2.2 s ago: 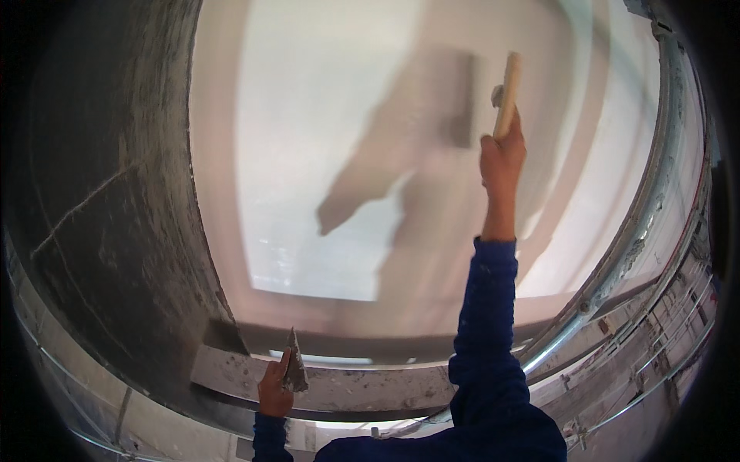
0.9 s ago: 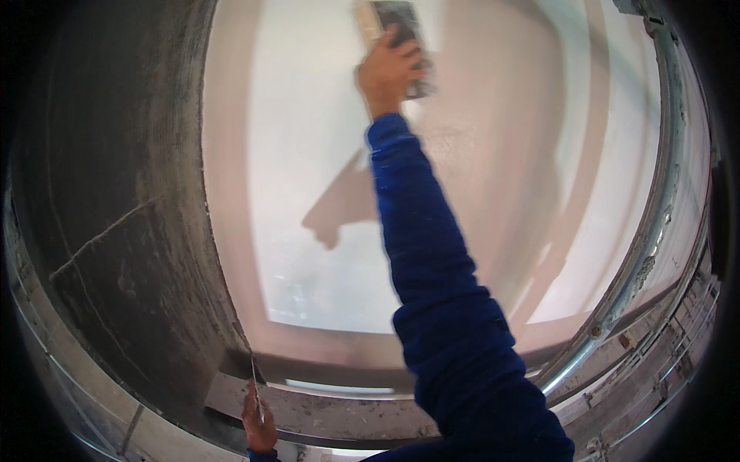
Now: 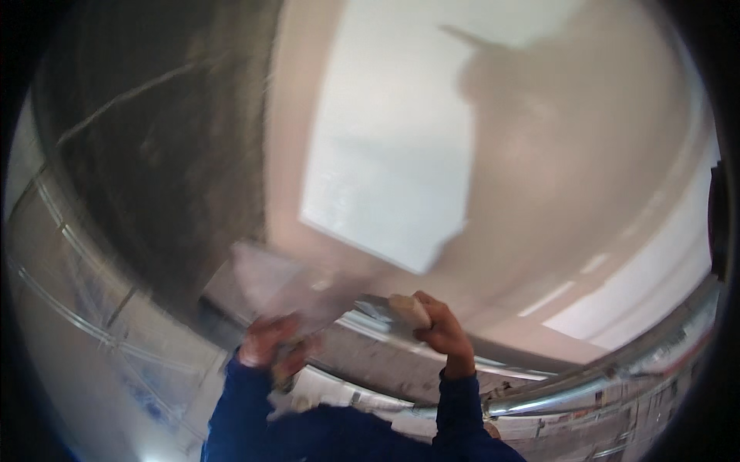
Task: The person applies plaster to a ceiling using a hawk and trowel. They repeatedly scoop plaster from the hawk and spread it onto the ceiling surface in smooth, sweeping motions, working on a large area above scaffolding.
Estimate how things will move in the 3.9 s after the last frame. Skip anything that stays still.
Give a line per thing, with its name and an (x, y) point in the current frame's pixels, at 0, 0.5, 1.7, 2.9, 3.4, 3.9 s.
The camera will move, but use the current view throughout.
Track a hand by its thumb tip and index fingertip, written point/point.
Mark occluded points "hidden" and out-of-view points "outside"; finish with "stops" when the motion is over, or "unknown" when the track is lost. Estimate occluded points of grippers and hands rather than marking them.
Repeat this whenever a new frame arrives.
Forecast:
rectangular trowel with wooden handle: (391, 310) outside (488, 286) (574, 16) outside (548, 48)
wide metal putty knife: (289, 295) (278, 308) (362, 311) (256, 303) (229, 299) (200, 330)
left hand: (289, 321)/(308, 308) (276, 324)/(291, 320) (355, 332)/(366, 340) (257, 318)/(269, 322) (230, 323)/(241, 313) (206, 352)/(218, 346)
right hand: (421, 332)/(405, 310) (599, 14)/outside (440, 323)/(448, 298) (553, 18)/(583, 10) outside (521, 59)/(554, 31)

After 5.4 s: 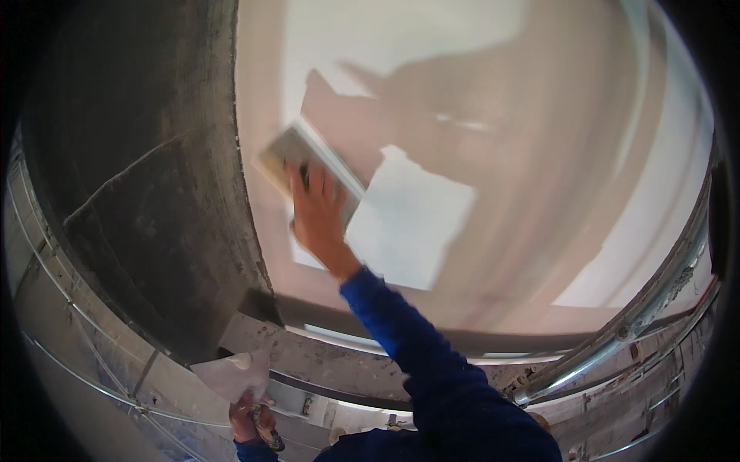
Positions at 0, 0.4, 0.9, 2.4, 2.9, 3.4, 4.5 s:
rectangular trowel with wooden handle: (310, 176) (370, 358) (428, 382) (595, 424) (505, 405) (483, 397) (507, 338)
wide metal putty knife: (237, 377) (308, 390) (379, 361) (504, 399) (441, 383) (440, 399) (371, 377)
left hand: (245, 394)/(252, 389) (302, 401)/(313, 406) (381, 382)/(380, 391) (508, 419)/(503, 420) (463, 380)/(462, 375) (447, 387)/(447, 374) (362, 371)/(377, 355)
right hand: (318, 205)/(312, 161) (392, 379)/(384, 351) (432, 395)/(426, 381) (580, 439)/(587, 414) (518, 416)/(511, 396) (499, 402)/(488, 389) (512, 352)/(509, 343)

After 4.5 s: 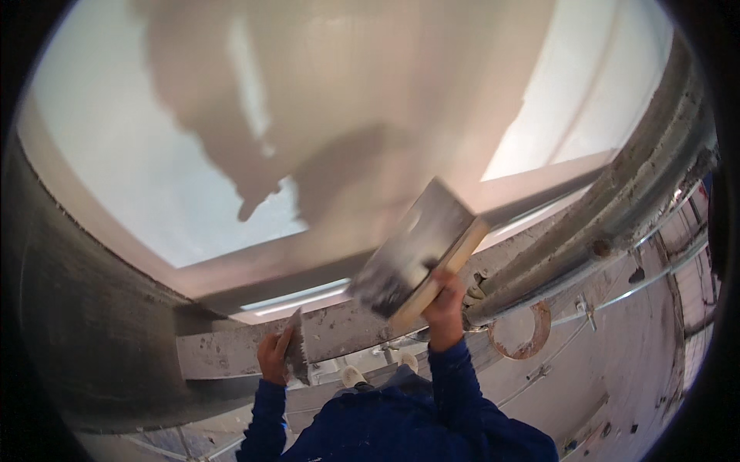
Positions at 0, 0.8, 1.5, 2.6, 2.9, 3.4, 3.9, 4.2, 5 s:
rectangular trowel with wooden handle: (419, 254) (514, 134) (321, 151) (529, 139) (511, 127) (310, 142) (528, 136) (503, 121) (304, 259)
wide metal putty knife: (297, 350) (265, 351) (244, 356) (240, 329) (238, 346) (218, 346) (223, 337) (228, 340) (250, 351)
left hand: (287, 346)/(288, 326) (264, 351)/(256, 335) (249, 344)/(243, 336) (248, 348)/(259, 351) (247, 362)/(260, 361) (229, 363)/(240, 362) (232, 352)/(240, 355) (240, 361)/(242, 370) (258, 369)/(269, 371)
right hand: (432, 272)/(425, 259) (506, 144)/(522, 125) (308, 172)/(338, 132) (519, 151)/(536, 134) (498, 137)/(517, 115) (309, 177)/(331, 128) (517, 148)/(538, 128) (492, 131)/(514, 108) (312, 298)/(307, 271)

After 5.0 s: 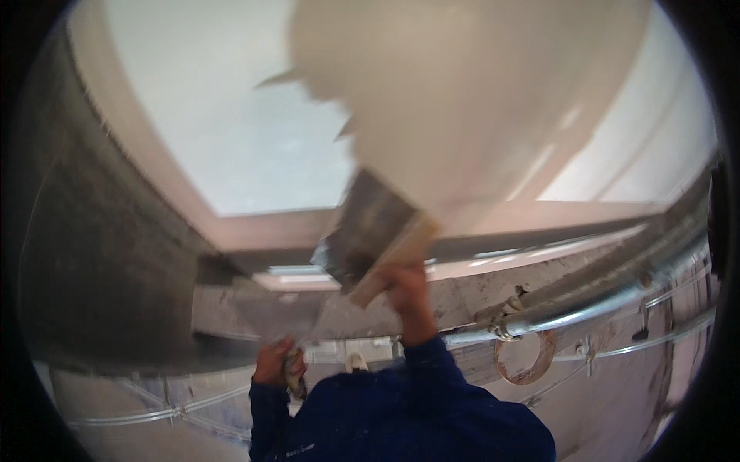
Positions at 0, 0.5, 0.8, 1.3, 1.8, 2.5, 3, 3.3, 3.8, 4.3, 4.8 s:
rectangular trowel with wooden handle: (373, 236) (459, 366) (537, 415) (559, 405) (605, 389) (616, 352) (621, 331) (597, 360) (538, 372) (508, 367) (509, 367)
wide metal putty knife: (283, 318) (389, 334) (468, 368) (564, 386) (535, 335) (555, 293) (574, 302) (555, 332) (516, 333) (520, 315) (520, 318)
left hand: (287, 338)/(297, 341) (387, 350)/(386, 357) (462, 390)/(473, 380) (561, 383)/(584, 376) (535, 332)/(539, 324) (567, 311)/(552, 314) (579, 318)/(570, 326) (557, 339)/(551, 343) (513, 338)/(510, 339) (516, 321)/(513, 322) (516, 323)/(514, 325)
right hand: (373, 277)/(374, 249) (459, 371)/(454, 354) (545, 427)/(550, 416) (565, 420)/(560, 409) (591, 383)/(602, 383) (586, 306)/(581, 300) (618, 333)/(614, 330) (601, 364)/(599, 365) (539, 372)/(539, 374) (507, 370)/(511, 362) (510, 374)/(511, 368)

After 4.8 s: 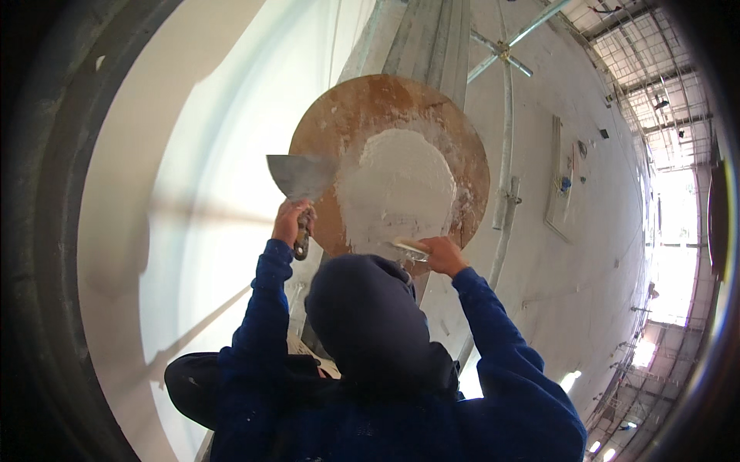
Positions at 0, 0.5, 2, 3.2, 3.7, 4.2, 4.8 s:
rectangular trowel with wooden handle: (414, 247) (485, 171) (376, 219) (435, 184) (385, 183) (427, 191) hidden
wide metal putty knife: (301, 177) (370, 171) (292, 144) (341, 150) (339, 132) (341, 126) hidden
left hand: (304, 199)/(308, 205) (354, 198)/(359, 209) (282, 180)/(298, 186) (330, 202)/(337, 213) (323, 173)/(323, 129) (301, 165)/(323, 125) unknown
right hand: (430, 261)/(418, 242) (475, 201)/(489, 167) (371, 226)/(361, 206) (433, 189)/(433, 170) (439, 186)/(416, 176) (461, 203)/(438, 184) unknown

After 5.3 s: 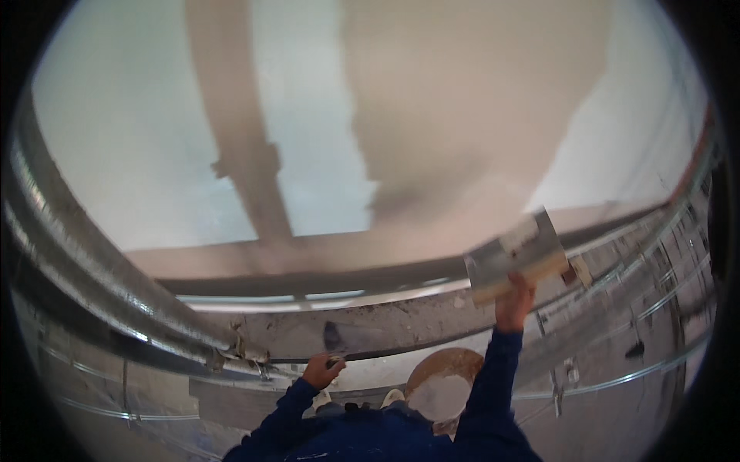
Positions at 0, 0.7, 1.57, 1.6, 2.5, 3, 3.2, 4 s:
rectangular trowel with wooden handle: (515, 256) (497, 144) (216, 187) (237, 212) (377, 303) (485, 239) (531, 184) (240, 160)
wide metal putty knife: (345, 340) (292, 336) (284, 347) (287, 348) (338, 290) (318, 276) (306, 294) (252, 341)
left hand: (347, 365)/(340, 369) (296, 359)/(296, 364) (283, 371)/(284, 374) (284, 371)/(284, 375) (333, 323)/(333, 338) (304, 304)/(325, 304) (291, 321)/(311, 319) (231, 373)/(252, 360)
right hand: (515, 282)/(521, 274) (487, 156)/(507, 132) (224, 217)/(219, 184) (235, 229)/(232, 199) (388, 325)/(373, 304) (481, 267)/(484, 251) (521, 195)/(533, 179) (239, 183)/(243, 144)

